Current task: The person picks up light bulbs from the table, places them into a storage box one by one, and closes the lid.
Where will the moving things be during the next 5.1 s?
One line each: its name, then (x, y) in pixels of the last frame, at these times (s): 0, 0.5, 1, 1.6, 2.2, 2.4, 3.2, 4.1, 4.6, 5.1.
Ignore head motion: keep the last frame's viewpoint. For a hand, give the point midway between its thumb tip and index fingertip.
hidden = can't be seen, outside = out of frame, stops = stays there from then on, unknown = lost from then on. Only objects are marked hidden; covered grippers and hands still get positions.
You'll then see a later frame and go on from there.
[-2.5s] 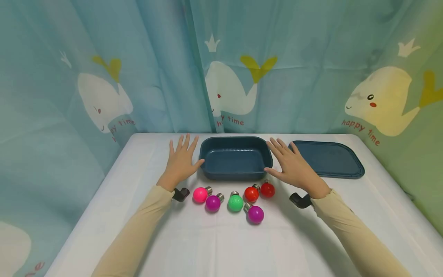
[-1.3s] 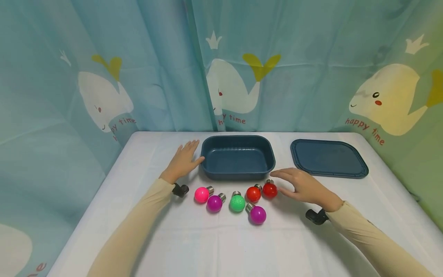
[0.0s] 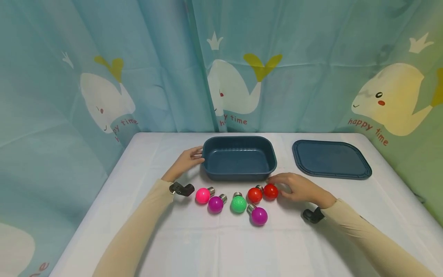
red light bulb: (271, 191) (271, 191) (272, 193) (273, 192) (274, 192) (274, 191) (280, 181) (274, 159) (254, 148) (236, 141)
right hand: (274, 188) (275, 191) (276, 192) (279, 192) (279, 189) (280, 188) (287, 178) (281, 156) (260, 143) (241, 137)

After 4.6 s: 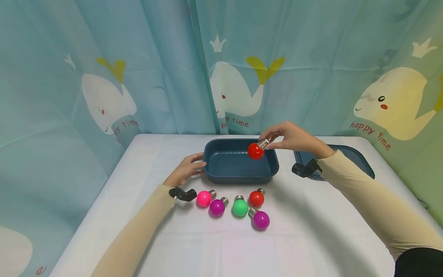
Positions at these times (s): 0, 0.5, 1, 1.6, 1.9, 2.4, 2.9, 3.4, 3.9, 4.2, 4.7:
red light bulb: (257, 150) (238, 143) (226, 145) (221, 149) (219, 151) (219, 154) stops
right hand: (263, 146) (243, 139) (231, 141) (225, 145) (223, 147) (223, 150) (222, 152) (223, 155) stops

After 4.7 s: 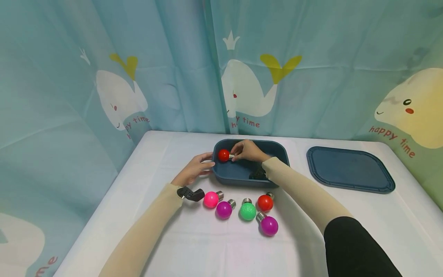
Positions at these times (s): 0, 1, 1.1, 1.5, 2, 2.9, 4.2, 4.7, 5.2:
right hand: (232, 158) (236, 149) (237, 149) (242, 148) (249, 162) (270, 191) (272, 199) stops

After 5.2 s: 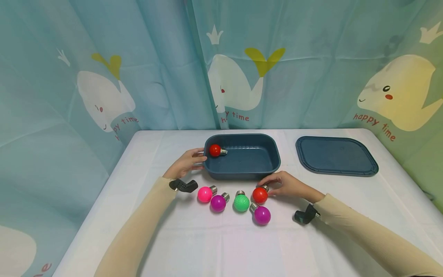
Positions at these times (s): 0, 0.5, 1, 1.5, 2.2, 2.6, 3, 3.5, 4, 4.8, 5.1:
red light bulb: (260, 195) (261, 194) (262, 195) (262, 195) (269, 190) (273, 176) (268, 163) (256, 148) (247, 141) (240, 142) (238, 145)
right hand: (263, 191) (263, 192) (266, 193) (268, 192) (275, 186) (280, 172) (275, 158) (263, 143) (252, 136) (245, 138) (243, 141)

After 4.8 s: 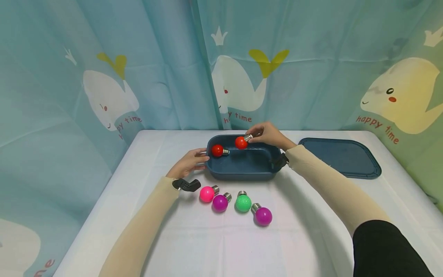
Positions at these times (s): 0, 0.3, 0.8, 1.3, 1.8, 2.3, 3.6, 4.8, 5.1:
red light bulb: (242, 142) (241, 145) (240, 147) (240, 149) (239, 150) stops
right hand: (248, 139) (246, 141) (245, 143) (245, 145) (245, 147) (245, 149) (243, 151) (254, 142) (257, 142)

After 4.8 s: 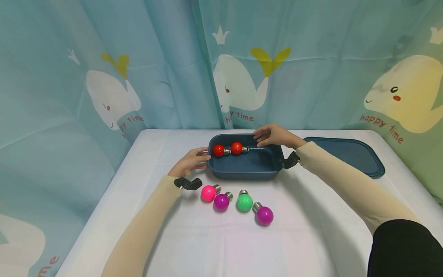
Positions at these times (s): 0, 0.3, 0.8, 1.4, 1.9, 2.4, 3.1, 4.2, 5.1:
right hand: (256, 141) (258, 141) (261, 152) (265, 187) (264, 206) (261, 213) (260, 214) (261, 212) (269, 207)

